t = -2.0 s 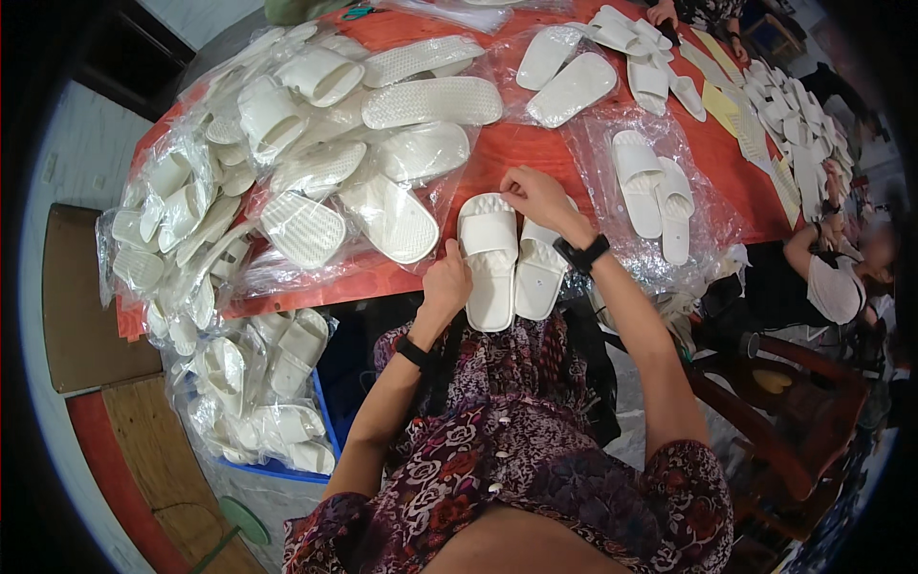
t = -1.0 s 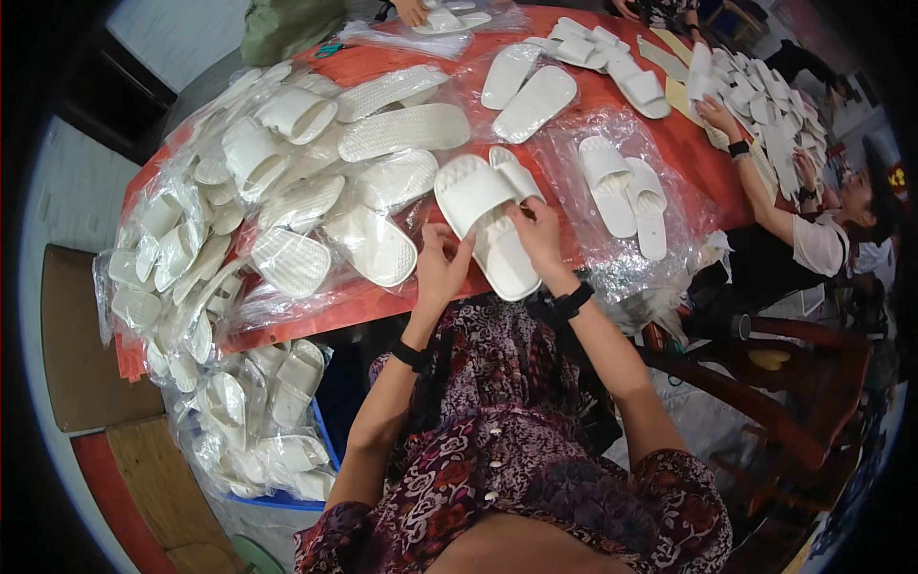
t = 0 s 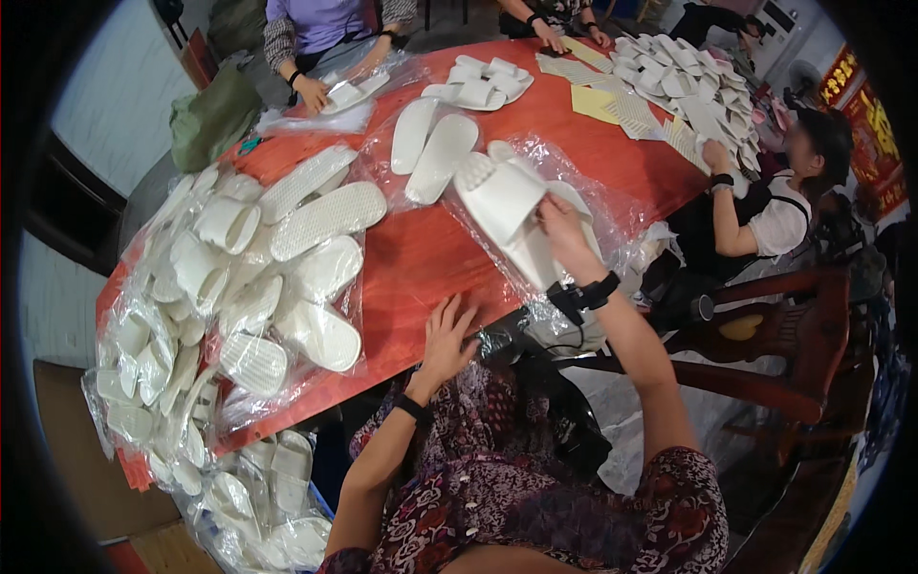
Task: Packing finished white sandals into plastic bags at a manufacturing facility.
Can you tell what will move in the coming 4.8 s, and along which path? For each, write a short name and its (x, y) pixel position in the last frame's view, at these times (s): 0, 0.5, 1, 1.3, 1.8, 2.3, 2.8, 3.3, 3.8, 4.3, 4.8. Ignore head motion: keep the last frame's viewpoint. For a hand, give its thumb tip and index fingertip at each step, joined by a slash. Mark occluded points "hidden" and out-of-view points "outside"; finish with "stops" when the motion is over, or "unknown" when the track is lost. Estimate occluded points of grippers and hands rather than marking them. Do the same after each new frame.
pair of white sandals: (514, 212) (591, 170) (598, 174) stops
pair of white sandals: (320, 303) (320, 303) (320, 303) (320, 303) (322, 310) (324, 291) (386, 340) (393, 346) stops
clear plastic bag: (327, 309) (327, 309) (327, 309) (327, 309) (328, 315) (323, 283) (365, 306) (360, 293) (340, 256) (391, 252) (448, 276)
left hand: (471, 340)/(471, 306) (467, 345)/(468, 306) (475, 333)/(471, 306) (439, 336)/(442, 319) (351, 371)/(333, 338) (299, 336)/(284, 311) (297, 289)/(305, 286) (275, 265)/(292, 259) (253, 256)/(262, 238) (307, 260)/(314, 267) (373, 289)/(375, 289)
right hand: (535, 198)/(526, 197) (601, 161)/(607, 169) (542, 193)/(537, 186) (417, 256)/(410, 241) (364, 249)/(364, 234) (399, 239)/(384, 211) (408, 217)/(406, 221) (402, 209)/(401, 215) (442, 188)/(435, 191) (488, 192)/(489, 202) (516, 233)/(514, 245)

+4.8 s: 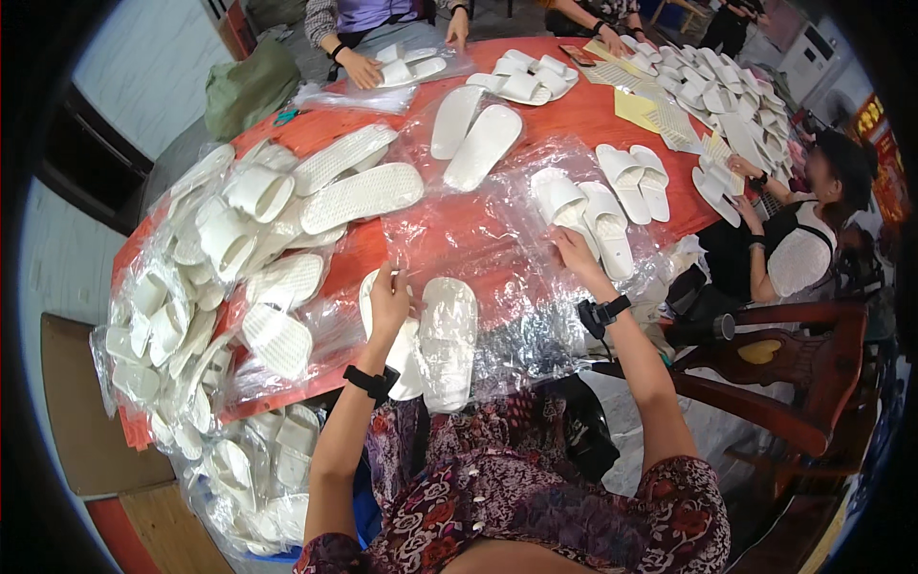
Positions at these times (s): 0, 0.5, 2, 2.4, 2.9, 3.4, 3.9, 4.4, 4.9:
pair of white sandals: (425, 339) (425, 339) (425, 339) (425, 339) (425, 339) (420, 339) (419, 323) stops
clear plastic bag: (480, 265) (487, 250) (560, 232) (556, 229) (572, 232) stops
pair of white sandals: (582, 220) (582, 216) (599, 199) (564, 211) (580, 211) stops
left hand: (403, 271)/(405, 271) (409, 257)/(413, 256) (522, 223)/(520, 210) (537, 231)/(524, 213) (443, 299)/(434, 272) (427, 340)/(386, 296) (425, 330)/(383, 291) (288, 369)/(258, 368) (195, 383)/(190, 386)
right hand: (551, 230)/(547, 241) (575, 212)/(588, 206) (616, 202)/(620, 202) (582, 203)/(586, 195) (578, 222)/(588, 198) (428, 309)/(422, 275) (430, 291)/(427, 273) stops

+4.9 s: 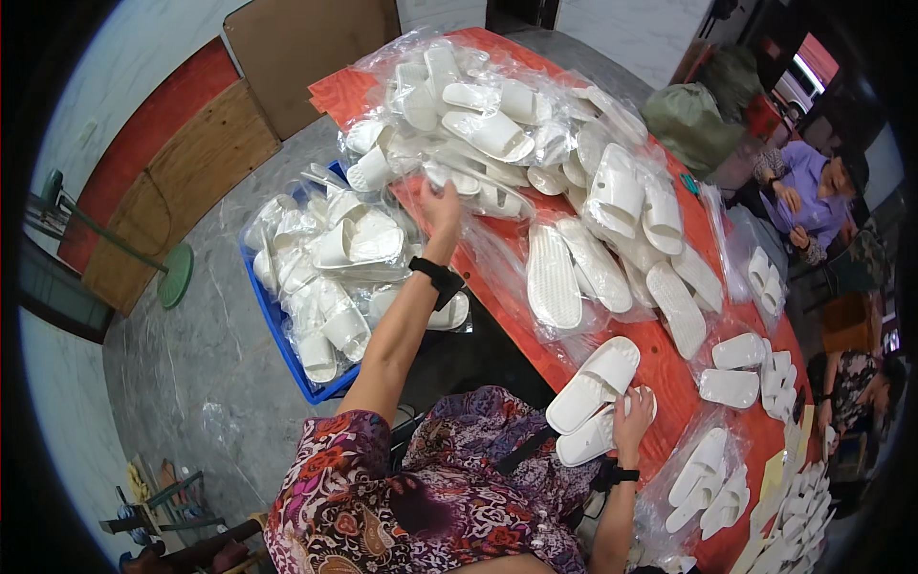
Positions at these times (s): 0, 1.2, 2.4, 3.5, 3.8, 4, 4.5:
pair of white sandals: (600, 402) (606, 407) (606, 401) (605, 399) (606, 401) (621, 405) (697, 480)
left hand: (449, 181)/(438, 173) (552, 389)/(571, 383) (596, 436)/(603, 433) (571, 376)/(583, 351) (572, 379)/(586, 358) (577, 382)/(588, 368) (458, 402)/(465, 401)
right hand: (619, 399)/(630, 390) (619, 440)/(637, 435) (605, 445)/(610, 448) (594, 419)/(616, 412) (601, 401)/(602, 410) (617, 412)/(619, 415) (706, 491)/(696, 502)

